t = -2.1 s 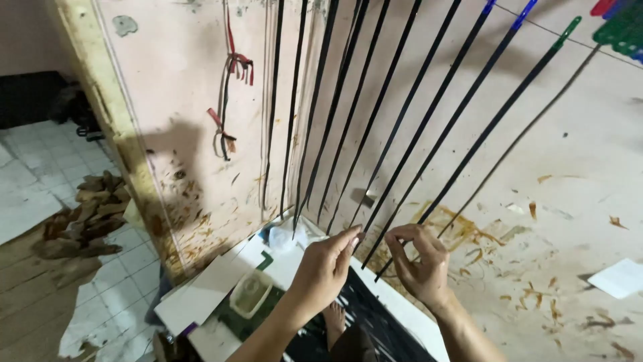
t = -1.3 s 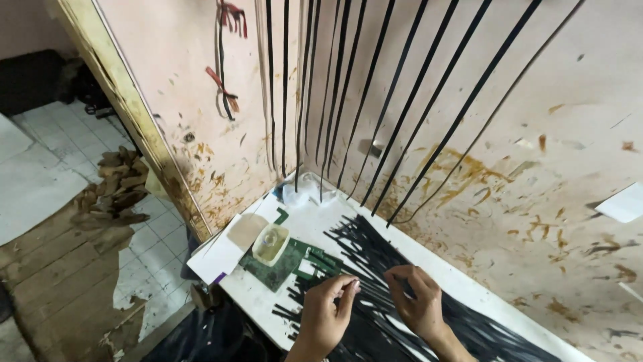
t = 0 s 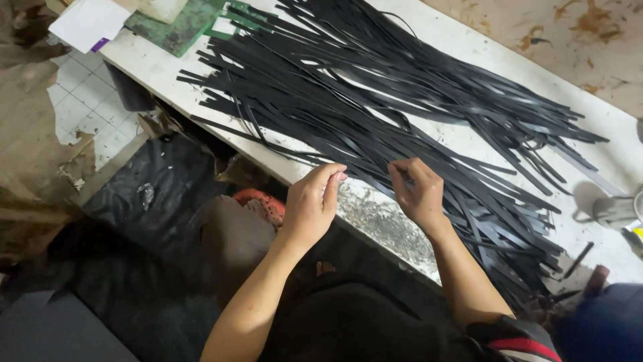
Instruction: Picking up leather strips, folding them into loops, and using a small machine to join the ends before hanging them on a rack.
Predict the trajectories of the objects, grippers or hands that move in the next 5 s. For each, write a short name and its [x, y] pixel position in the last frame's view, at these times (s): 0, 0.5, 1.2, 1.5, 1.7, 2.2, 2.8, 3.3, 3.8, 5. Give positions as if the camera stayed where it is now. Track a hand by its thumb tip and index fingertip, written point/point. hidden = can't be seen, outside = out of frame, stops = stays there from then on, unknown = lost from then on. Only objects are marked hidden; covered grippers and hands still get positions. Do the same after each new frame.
black leather strip: hidden hidden hidden [381, 190] [377, 194] [411, 177] [554, 219] outside outside outside
left hand: [341, 173]/[345, 169] [355, 203]/[351, 204] [357, 180]/[355, 184] [377, 171]/[373, 174] [384, 176]/[382, 179] [402, 179]/[407, 162] [547, 218]/[556, 209] outside outside outside
right hand: [392, 167]/[390, 167] [379, 184]/[380, 179] [383, 184]/[388, 175] [395, 184]/[398, 170] [382, 204]/[386, 195] [409, 186]/[415, 176] [550, 232]/[569, 222] outside outside outside

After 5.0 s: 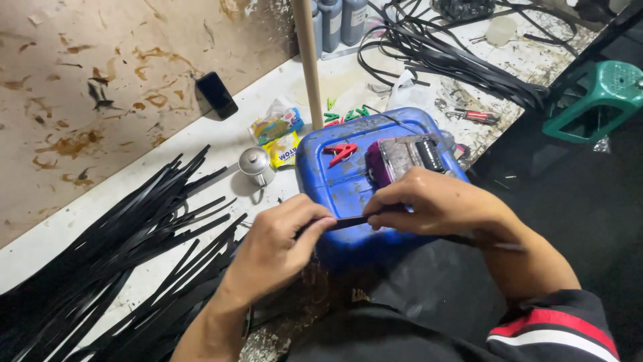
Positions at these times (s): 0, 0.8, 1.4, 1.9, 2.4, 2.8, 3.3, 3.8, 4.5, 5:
black leather strip: [350, 221] [394, 165] [405, 162] [415, 161] [419, 161] [404, 164] [404, 160] [401, 157] [412, 158] [428, 156]
left hand: [331, 219]/[336, 220] [383, 173]/[383, 165] [393, 167]/[392, 160] [390, 170]/[401, 159] [401, 173]/[405, 157] [385, 165]/[381, 169] [385, 162]/[384, 163] [385, 160]/[386, 161] [394, 159]/[396, 159] [414, 158]/[413, 158]
right hand: [369, 219]/[372, 224] [436, 153]/[427, 150] [443, 157]/[435, 153] [449, 160]/[444, 156] [458, 151]/[452, 148] [438, 151]/[438, 152] [434, 152]/[432, 155] [429, 154]/[430, 153] [439, 154]/[440, 153] [455, 157]/[457, 153]

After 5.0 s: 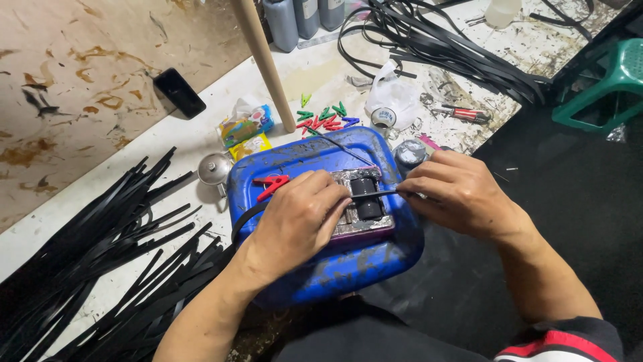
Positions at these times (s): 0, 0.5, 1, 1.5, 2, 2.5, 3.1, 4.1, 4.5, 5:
black leather strip: [367, 195] [364, 195] [369, 196] [374, 194] stops
right hand: [400, 195]/[402, 192] [375, 193]/[377, 194] [386, 189]/[389, 193] [401, 190]/[405, 189] [407, 191]/[410, 192] [410, 194]/[414, 195] [393, 193]/[396, 193] [388, 192]/[392, 194] [409, 194]/[413, 193] [398, 196]/[402, 193]

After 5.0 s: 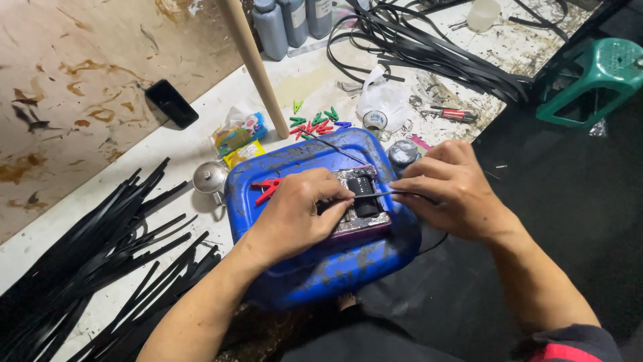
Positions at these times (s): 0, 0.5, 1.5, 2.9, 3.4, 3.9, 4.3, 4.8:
right hand: [393, 193]/[397, 191] [388, 195]/[390, 193] [380, 195]/[385, 194] [390, 196]/[394, 190] [379, 198]/[382, 193] [373, 195]/[380, 199] [387, 196]/[392, 193] [381, 197]/[385, 195]

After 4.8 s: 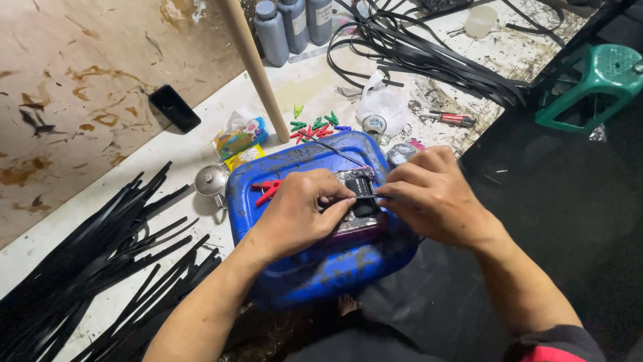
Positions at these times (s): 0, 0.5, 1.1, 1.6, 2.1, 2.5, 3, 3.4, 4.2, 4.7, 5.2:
black leather strip: [368, 197] [363, 198] [394, 197] [412, 192] [421, 200] [397, 266] outside outside outside outside outside
left hand: [349, 202]/[354, 202] [350, 202]/[354, 201] [366, 236]/[377, 194] [386, 248]/[398, 185] [372, 213]/[360, 204] [380, 265]/[372, 281] outside outside outside unknown
right hand: [378, 197]/[382, 195] [369, 196]/[376, 199] [409, 194]/[411, 196] [424, 190]/[431, 191] [439, 201]/[447, 207] [421, 276]/[425, 277] outside outside outside outside outside

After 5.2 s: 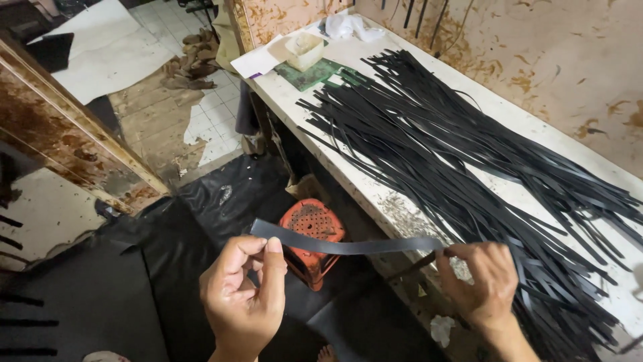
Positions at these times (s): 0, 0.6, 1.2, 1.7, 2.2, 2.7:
black leather strip: [417, 243] [347, 92] outside outside outside outside
left hand: [274, 243]/[269, 253] [265, 160]/[262, 170] [249, 76]/[252, 86] [224, 22]/[224, 31] outside outside
right hand: [443, 249]/[450, 251] [360, 91]/[366, 102] outside outside outside outside

